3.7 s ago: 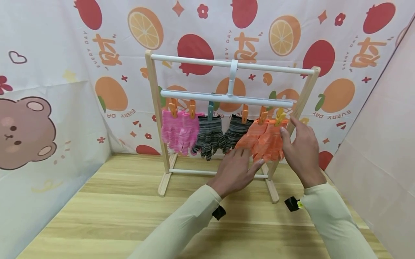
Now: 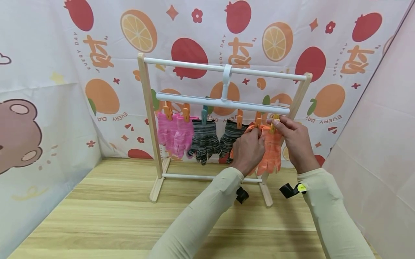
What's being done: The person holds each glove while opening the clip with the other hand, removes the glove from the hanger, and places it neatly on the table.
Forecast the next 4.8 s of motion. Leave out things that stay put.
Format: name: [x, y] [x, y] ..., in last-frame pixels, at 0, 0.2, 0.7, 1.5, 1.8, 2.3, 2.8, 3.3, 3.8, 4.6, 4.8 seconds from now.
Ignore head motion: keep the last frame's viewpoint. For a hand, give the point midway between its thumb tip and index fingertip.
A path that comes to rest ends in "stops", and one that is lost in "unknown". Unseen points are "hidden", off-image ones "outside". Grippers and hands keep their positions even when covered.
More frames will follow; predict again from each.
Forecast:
orange knit glove: [270, 151] [272, 151] [270, 152] [265, 156] [264, 156] [261, 157] [258, 158] [257, 159] [255, 158] [250, 153] [249, 153]
left hand: [253, 138] [253, 139] [252, 140] [249, 143] [246, 145] [244, 145] [241, 146] [241, 145] [238, 145] [233, 142] [233, 141]

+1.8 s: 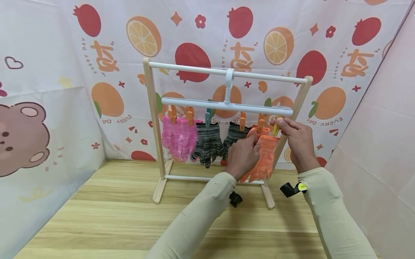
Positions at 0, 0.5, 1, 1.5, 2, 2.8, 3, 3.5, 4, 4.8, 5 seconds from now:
orange knit glove: [266, 158] [263, 158] [261, 159] [259, 160] [257, 159] [253, 155] [252, 155] [249, 154] [246, 154] [242, 155] [242, 155]
left hand: [248, 147] [247, 146] [244, 148] [243, 147] [240, 146] [235, 143] [235, 142] [233, 142] [230, 142] [227, 143] [226, 143]

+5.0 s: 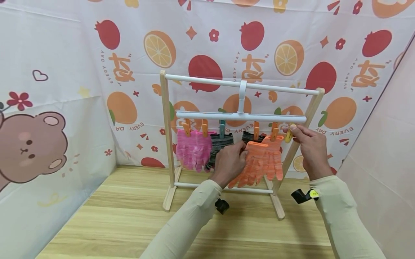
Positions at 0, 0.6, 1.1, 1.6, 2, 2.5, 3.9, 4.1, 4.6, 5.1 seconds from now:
orange knit glove: [254, 164] [251, 165] [249, 166] [247, 168] [245, 169] [242, 169] [236, 170] [235, 170] [233, 169] [232, 170]
left hand: [238, 151] [235, 152] [232, 153] [230, 154] [228, 156] [226, 157] [220, 157] [219, 157] [218, 156] [216, 157]

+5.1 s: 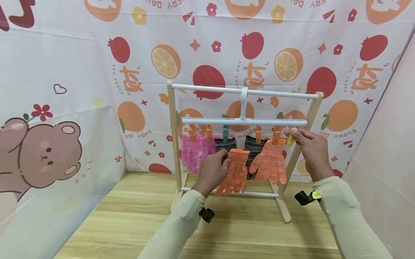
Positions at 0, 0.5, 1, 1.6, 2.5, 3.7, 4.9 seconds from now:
orange knit glove: [236, 172] [233, 172] [231, 171] [227, 172] [222, 172] [214, 171] [207, 171]
left hand: [220, 160] [217, 160] [215, 160] [210, 160] [205, 160] [197, 160] [190, 160]

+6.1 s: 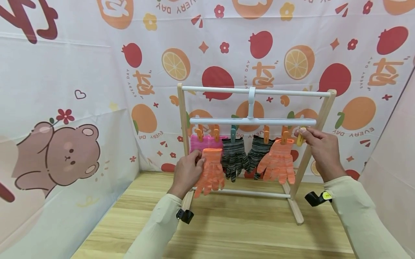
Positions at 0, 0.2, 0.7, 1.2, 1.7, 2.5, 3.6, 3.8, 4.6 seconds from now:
orange knit glove: [211, 172] [210, 172] [206, 173] [203, 174] [201, 173] [196, 175] [188, 178] [186, 179] [182, 183]
left hand: [194, 160] [192, 160] [188, 161] [185, 162] [182, 162] [177, 163] [168, 166] [167, 167] [163, 170]

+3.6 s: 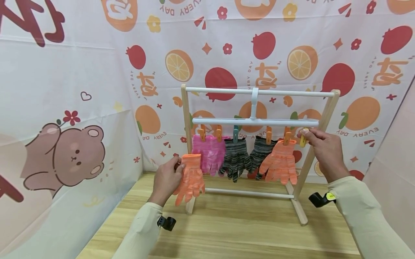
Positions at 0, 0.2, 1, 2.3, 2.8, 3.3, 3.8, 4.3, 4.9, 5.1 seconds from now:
orange knit glove: [191, 178] [190, 179] [186, 183] [182, 187] [180, 189] [179, 191] [178, 190] stops
left hand: [172, 166] [171, 167] [167, 170] [164, 172] [162, 176] [160, 177] [160, 175] [160, 173] stops

